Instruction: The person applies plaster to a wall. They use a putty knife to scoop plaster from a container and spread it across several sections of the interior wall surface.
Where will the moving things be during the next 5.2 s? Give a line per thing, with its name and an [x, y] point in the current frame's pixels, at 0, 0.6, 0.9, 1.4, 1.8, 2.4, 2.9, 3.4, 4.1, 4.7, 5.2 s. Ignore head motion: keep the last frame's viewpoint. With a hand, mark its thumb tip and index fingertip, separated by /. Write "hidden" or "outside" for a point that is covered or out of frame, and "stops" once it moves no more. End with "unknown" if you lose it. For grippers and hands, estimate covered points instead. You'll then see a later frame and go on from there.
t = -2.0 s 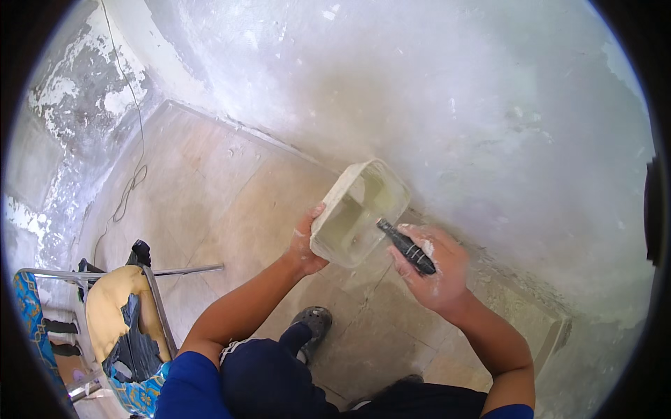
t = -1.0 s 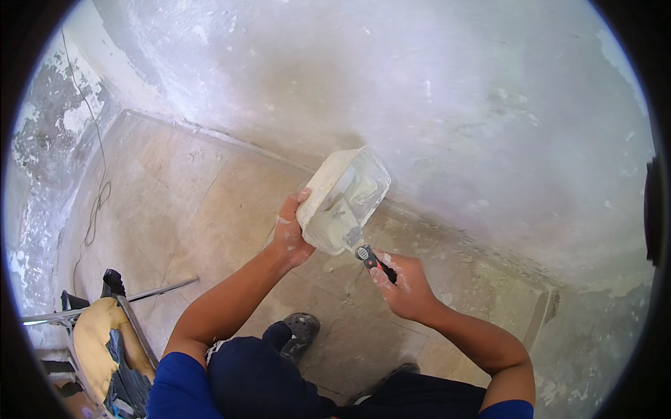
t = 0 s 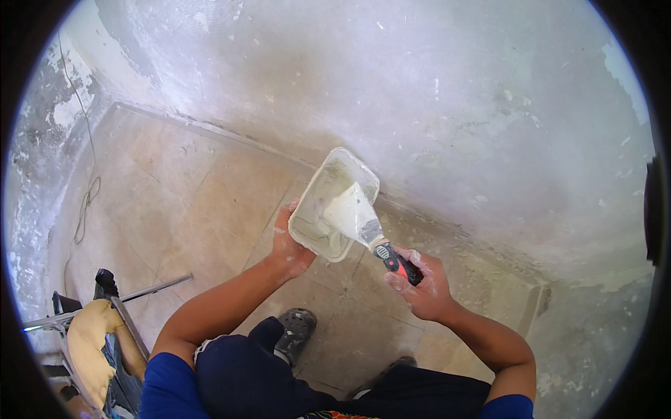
white plastic plaster tub: [333, 204] [341, 212] [352, 214] [346, 210] [352, 210] [354, 216] [336, 211] [332, 214] [323, 210] [327, 216] [326, 215]
putty knife with black and red handle: [375, 240] [407, 218] [395, 229] [364, 257] [376, 253] [382, 263] [424, 225] [432, 194] [400, 228] [408, 210] [407, 229]
left hand: [296, 201]/[325, 196] [308, 205]/[339, 199] [315, 205]/[345, 201] [311, 203]/[328, 197] [311, 203]/[340, 200] [317, 209]/[350, 207] [300, 207]/[330, 203] [295, 211]/[321, 208] [288, 206]/[314, 202] [294, 209]/[320, 208] [293, 208]/[319, 207]
right hand: [388, 278]/[389, 251] [419, 264]/[425, 232] [413, 251]/[404, 224] [378, 280]/[376, 258] [389, 281]/[378, 257] [405, 275]/[407, 253] [431, 242]/[439, 234] [442, 206]/[452, 206] [403, 245]/[411, 248] [403, 219]/[406, 223] [400, 240]/[403, 242]

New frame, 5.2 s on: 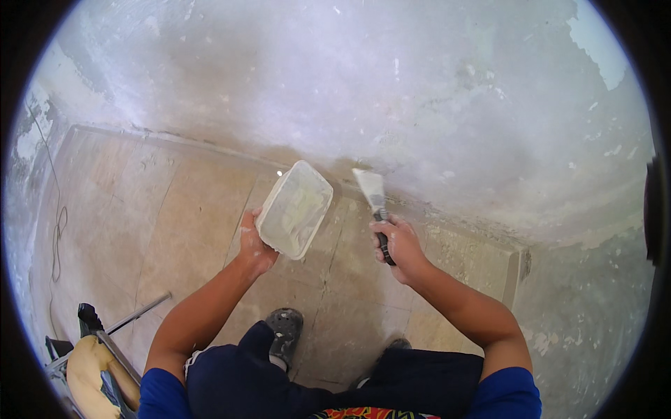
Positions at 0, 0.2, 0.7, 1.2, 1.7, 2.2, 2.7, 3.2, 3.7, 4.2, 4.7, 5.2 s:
white plastic plaster tub: [295, 209] [300, 210] [286, 198] [290, 203] [285, 197] [275, 198] [283, 201] [274, 200] [278, 204] [282, 208] [279, 212] [298, 230]
putty knife with black and red handle: [379, 213] [368, 193] [405, 195] [417, 169] [400, 216] [366, 206] [408, 182] [342, 228] [349, 203] [386, 173] [347, 201] [339, 194]
left hand: [260, 208]/[286, 203] [264, 206]/[291, 202] [251, 200]/[276, 192] [255, 202]/[279, 196] [251, 198]/[275, 192] [241, 199]/[262, 191] [249, 202]/[272, 195] [240, 202]/[263, 194] [245, 206]/[267, 199] [252, 208]/[274, 202] [248, 215]/[272, 205] [262, 234]/[288, 223]
right hand: [373, 224]/[376, 226] [367, 203]/[367, 207] [402, 210]/[398, 214] [437, 169]/[432, 176] [402, 229]/[403, 236] [365, 209]/[363, 214] [400, 192]/[396, 190] [337, 237]/[334, 237] [351, 201]/[342, 205] [398, 166]/[376, 170] [350, 206]/[339, 208] [337, 196]/[330, 198]

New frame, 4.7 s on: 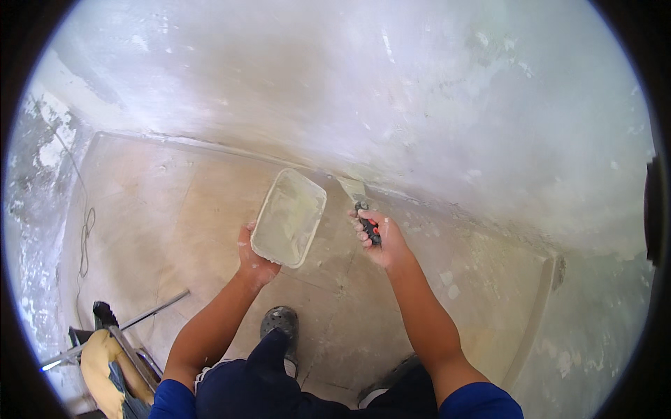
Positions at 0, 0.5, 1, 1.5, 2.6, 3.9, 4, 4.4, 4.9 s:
white plastic plaster tub: [288, 218] [305, 237] [287, 236] [293, 226] [279, 214] [282, 218] stops
putty knife with black and red handle: [361, 206] [352, 199] [356, 198] [372, 196] [363, 197] [419, 203] [417, 205] [370, 209] [421, 188]
left hand: [256, 221]/[281, 211] [268, 242]/[296, 230] [252, 243]/[280, 229] [258, 231]/[283, 219] [245, 219]/[270, 208] [250, 223]/[273, 212] stops
right hand: [363, 212]/[352, 213] [350, 201]/[343, 202] [355, 198]/[350, 199] [370, 196]/[371, 199] [365, 199]/[363, 202] [407, 211]/[408, 218] [396, 220]/[397, 225] [367, 214]/[365, 220] [427, 189]/[420, 196]

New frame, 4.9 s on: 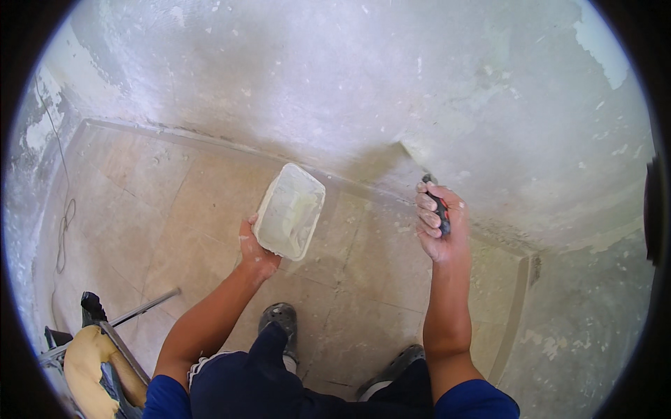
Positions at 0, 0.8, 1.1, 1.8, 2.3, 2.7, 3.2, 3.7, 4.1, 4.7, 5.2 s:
white plastic plaster tub: [289, 212] [290, 206] [293, 205] [325, 14] [333, 28] [327, 46] [371, 56] [337, 58] [348, 60] [376, 77] [443, 114]
putty knife with black and red handle: [428, 182] [405, 178] [476, 143] [542, 105] [497, 101] [503, 57] [504, 134] [500, 125] [527, 63] [517, 165] [559, 148]
left hand: [256, 215]/[281, 205] [255, 210]/[280, 199] [257, 209]/[284, 197] [252, 13]/[308, 3] [255, 41]/[309, 17] [243, 62]/[297, 42] [282, 68]/[335, 52] [264, 68]/[315, 56] [271, 60]/[322, 51] [301, 72]/[352, 65] [366, 82]/[428, 89]
right hand: [432, 183]/[427, 188] [409, 178]/[407, 184] [490, 147]/[483, 154] [543, 125]/[529, 115] [495, 122]/[500, 106] [507, 108]/[516, 77] [492, 165]/[508, 143] [488, 171]/[502, 143] [516, 120]/[536, 82] [513, 206]/[530, 179] [562, 188]/[564, 157]

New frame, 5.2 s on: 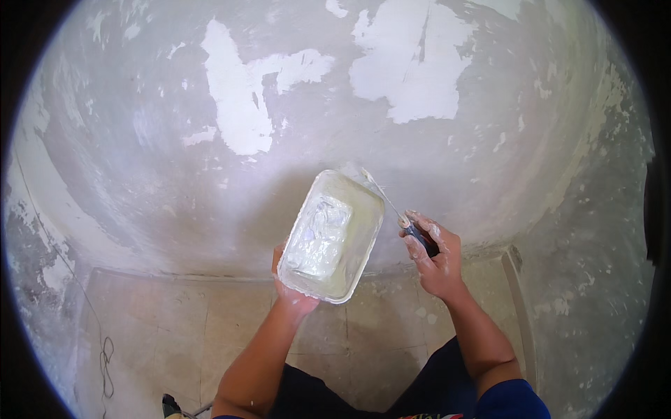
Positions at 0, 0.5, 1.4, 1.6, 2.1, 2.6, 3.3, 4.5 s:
white plastic plaster tub: [330, 237] [350, 240] [366, 242] [377, 246] [381, 242] [382, 231] [421, 235] [485, 235]
putty knife with black and red handle: [401, 217] [413, 223] [419, 223] [425, 222] [450, 211] [437, 226] [442, 255] [504, 257]
left hand: [287, 243]/[318, 227] [308, 242]/[326, 235] [326, 241]/[351, 235] [336, 241]/[361, 238] [340, 239]/[366, 234] [341, 237]/[365, 230] [390, 234]/[406, 230] [469, 220]/[479, 228]
right hand: [410, 240]/[409, 218] [426, 244]/[424, 223] [431, 240]/[428, 224] [434, 238]/[433, 224] [456, 231]/[452, 220] [448, 239]/[442, 241] [450, 280]/[444, 258] [515, 273]/[510, 261]

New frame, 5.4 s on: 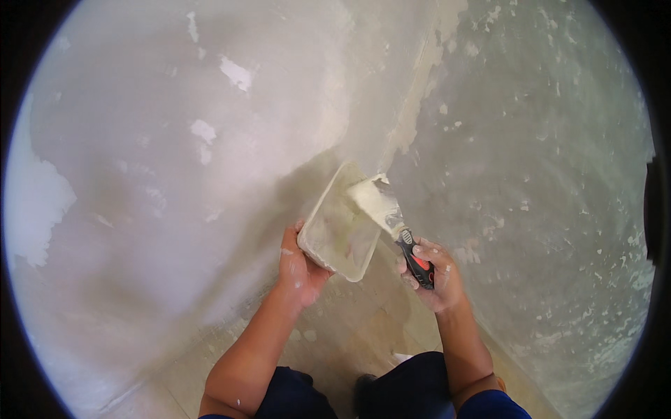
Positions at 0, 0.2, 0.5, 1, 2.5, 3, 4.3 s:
white plastic plaster tub: [341, 222] [322, 214] [342, 215] [322, 212] [284, 226] hidden [279, 225]
putty knife with black and red handle: [399, 230] [395, 211] [415, 125] [390, 110] [392, 146] [378, 77] [379, 156]
left hand: [299, 221]/[329, 216] [279, 220]/[310, 210] [295, 219]/[323, 210] [271, 223]/[301, 209] [233, 234]/[266, 217] unknown
right hand: [416, 249]/[398, 241] [407, 228]/[388, 220] [428, 134]/[403, 134] [393, 132]/[398, 106] [398, 170]/[401, 145] [388, 109]/[391, 85] [377, 180]/[385, 157]

